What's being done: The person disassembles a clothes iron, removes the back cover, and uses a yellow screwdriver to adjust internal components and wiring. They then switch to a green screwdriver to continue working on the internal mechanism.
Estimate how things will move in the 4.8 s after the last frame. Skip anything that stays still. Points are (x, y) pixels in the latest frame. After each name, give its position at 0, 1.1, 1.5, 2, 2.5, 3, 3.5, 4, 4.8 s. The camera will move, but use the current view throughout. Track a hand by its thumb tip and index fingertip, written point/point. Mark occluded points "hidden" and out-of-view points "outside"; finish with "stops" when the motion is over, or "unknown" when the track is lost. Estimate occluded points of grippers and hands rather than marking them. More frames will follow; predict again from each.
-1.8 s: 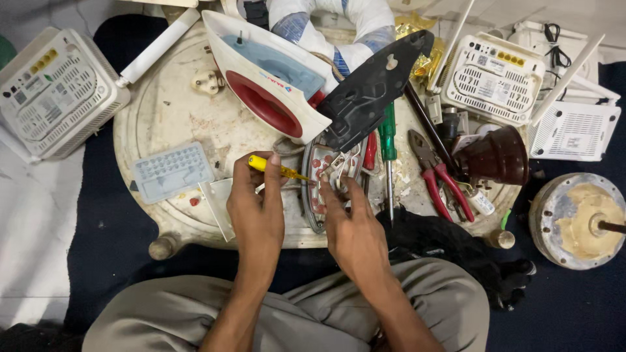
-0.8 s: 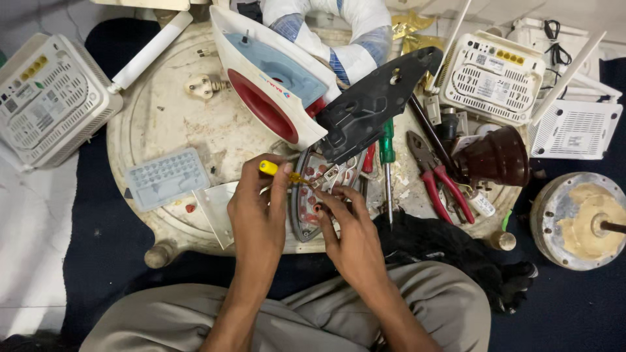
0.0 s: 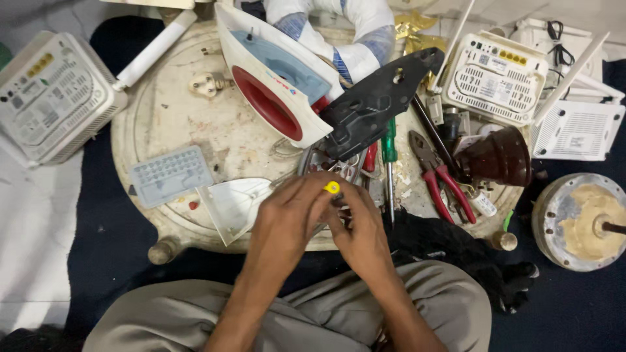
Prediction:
small yellow screwdriver: (332, 189) (338, 193) (343, 193) (343, 195) (338, 193) (287, 167) (260, 187) (258, 181) (258, 181)
green-handled screwdriver: (389, 159) (389, 159) (389, 159) (389, 159) (389, 159) (389, 159) (389, 160) (415, 157) (383, 154)
metal iron soleplate with wiring: (328, 176) (325, 183) (325, 183) (325, 183) (325, 183) (325, 183) (325, 183) (329, 183) (324, 195)
left hand: (327, 197)/(330, 177) (321, 197)/(327, 183) (319, 197)/(324, 180) (321, 204)/(325, 178) (320, 195)/(320, 179) (293, 186)/(292, 183) (282, 206)/(255, 206) (327, 201)/(329, 187) (308, 184)/(317, 169)
right hand: (328, 211)/(336, 179) (341, 204)/(347, 190) (338, 196)/(352, 187) (335, 185)/(351, 189) (326, 188)/(335, 178) (399, 176)/(406, 168) (388, 183)/(403, 175) (406, 175)/(396, 169) (354, 165)/(356, 153)

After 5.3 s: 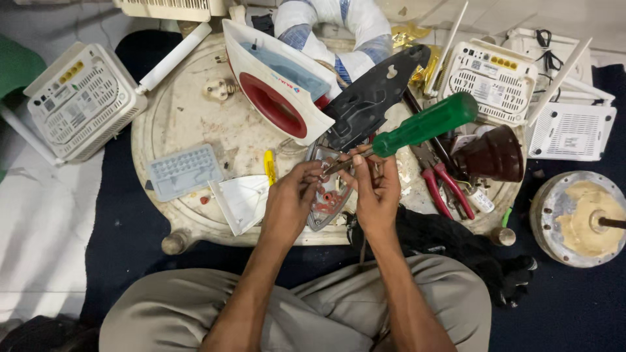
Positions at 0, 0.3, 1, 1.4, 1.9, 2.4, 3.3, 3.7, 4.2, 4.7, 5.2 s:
green-handled screwdriver: (383, 146) (384, 145) (376, 149) (380, 147) (380, 147) (358, 161) (388, 153) (383, 153) (379, 147) (374, 142) (370, 135)
metal iron soleplate with wiring: (330, 189) (329, 189) (329, 190) (328, 189) (328, 189) (327, 191) (323, 212) (318, 169) (322, 183) (326, 198) (325, 202)
left hand: (315, 184)/(321, 162) (315, 183)/(318, 160) (316, 186)/(322, 162) (315, 186)/(321, 163) (316, 184)/(323, 162) (320, 185)/(323, 164) (442, 183)/(413, 176) (412, 126)/(402, 151) (354, 106)/(366, 134) (421, 68)/(395, 132) (350, 77)/(376, 117)
right hand: (358, 160)/(361, 148) (359, 159)/(363, 149) (353, 163)/(357, 150) (359, 162)/(364, 147) (357, 163)/(362, 151) (340, 173)/(344, 163) (342, 187)/(343, 179) (340, 187)/(350, 163) (338, 185)/(342, 177) (340, 174)/(340, 167) (356, 178)/(357, 138)

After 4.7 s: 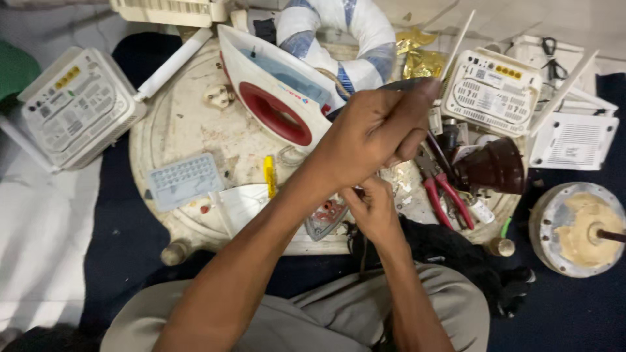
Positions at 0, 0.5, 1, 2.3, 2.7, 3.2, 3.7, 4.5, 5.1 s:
green-handled screwdriver: (380, 168) (375, 162) (367, 184) hidden hidden hidden hidden (384, 170) hidden
metal iron soleplate with wiring: (327, 210) (326, 214) (325, 218) hidden (320, 168) (330, 216) (308, 174) (325, 228) (321, 206)
left hand: (429, 92)/(400, 154) (355, 101)/(381, 139) (429, 137)/(433, 160) (395, 119)/(391, 174) (394, 124)/(394, 180) (385, 121)/(373, 159) (386, 122)/(383, 177) (349, 140)/(360, 175) (400, 161)/(393, 181)
right hand: (341, 185)/(341, 179) (357, 192)/(359, 151) (320, 197)/(326, 171) (313, 179)/(320, 162) (310, 179)/(317, 166) (312, 160)/(319, 150) (313, 169)/(322, 165) (307, 186)/(324, 153) (318, 178)/(322, 170)

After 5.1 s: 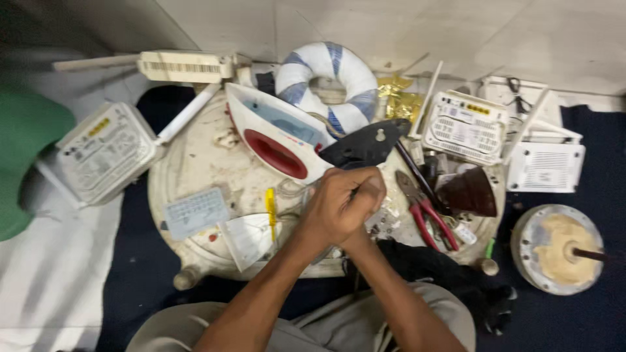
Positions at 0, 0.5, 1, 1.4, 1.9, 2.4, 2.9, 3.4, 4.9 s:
green-handled screwdriver: hidden hidden (389, 201) (418, 206) (392, 205) (385, 207) (390, 204) stops
long red-handled screwdriver: (359, 230) (359, 230) (359, 230) (359, 230) (359, 230) (359, 230) (379, 203) (406, 198) (341, 206)
metal iron soleplate with wiring: (318, 231) (314, 214) (324, 217) (331, 219) (333, 216) (334, 215) (336, 215) (328, 207) (323, 223)
left hand: (372, 188)/(369, 205) (391, 191)/(392, 195) (301, 211)/(304, 199) (320, 218)/(318, 212) (319, 214)/(315, 211) (319, 219)/(317, 211) (318, 221)/(317, 212) (334, 224)/(329, 218) (324, 209)/(325, 199)
right hand: (313, 205)/(317, 198) (350, 204)/(342, 202) (369, 177)/(370, 192) (415, 188)/(411, 197) (382, 202)/(388, 201) (373, 207)/(394, 204) (359, 214)/(372, 215) (394, 199)/(388, 203) (358, 188)/(361, 167)

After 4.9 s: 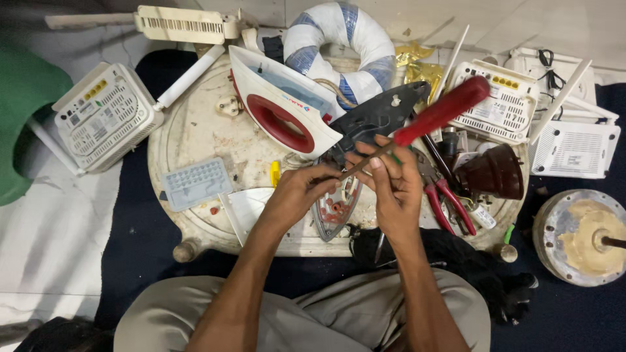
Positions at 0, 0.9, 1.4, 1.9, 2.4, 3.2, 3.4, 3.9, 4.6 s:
long red-handled screwdriver: (401, 139) (503, 119) (543, 115) hidden hidden hidden hidden (566, 63) hidden
metal iron soleplate with wiring: (335, 199) (340, 197) (346, 196) (343, 212) (342, 223) (340, 221) (339, 206) (339, 210) (341, 215)
left hand: (336, 186)/(338, 175) (336, 186)/(336, 174) (349, 166)/(350, 135) (449, 135)/(413, 148) (424, 138)/(397, 154) (448, 141)/(415, 143) (456, 142)/(415, 153) (417, 121)/(390, 137) (414, 164)/(409, 120)
right hand: (376, 163)/(379, 140) (358, 170)/(357, 155) (358, 175)/(359, 155) (352, 186)/(353, 175) (348, 189)/(350, 180) (346, 189)/(348, 168) (341, 188)/(342, 177) (342, 188)/(348, 170) (346, 190)/(344, 176)

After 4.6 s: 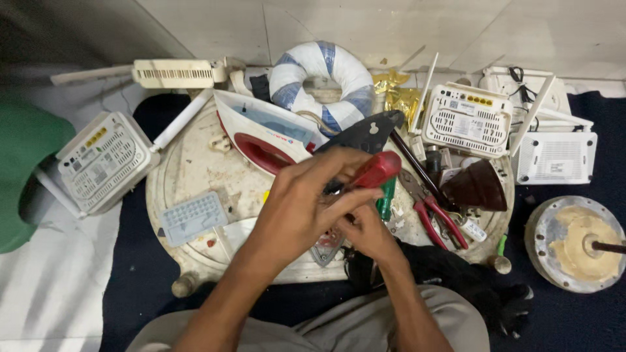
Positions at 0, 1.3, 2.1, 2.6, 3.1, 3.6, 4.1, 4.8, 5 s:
long red-handled screwdriver: (362, 180) (331, 170) (345, 169) (347, 178) (360, 189) (342, 197) (387, 192) (394, 198) (397, 200)
metal iron soleplate with wiring: (328, 242) (322, 227) (330, 223) (334, 234) (326, 220) (318, 207) (311, 195) (333, 205) (326, 194)
left hand: (372, 197)/(365, 156) (345, 181)/(328, 139) (345, 188)/(343, 145) (400, 210)/(387, 183) (405, 178)/(380, 197) (380, 180)/(372, 190) (442, 198)/(419, 199) (461, 197)/(433, 207) (437, 189)/(428, 190)
right hand: (333, 217)/(330, 204) (324, 211)/(322, 199) (335, 214)/(331, 200) (335, 219)/(336, 211) (321, 222)/(333, 198) (336, 202)/(329, 202) (323, 224)/(339, 205) (334, 219)/(339, 200) (367, 216)/(384, 188)

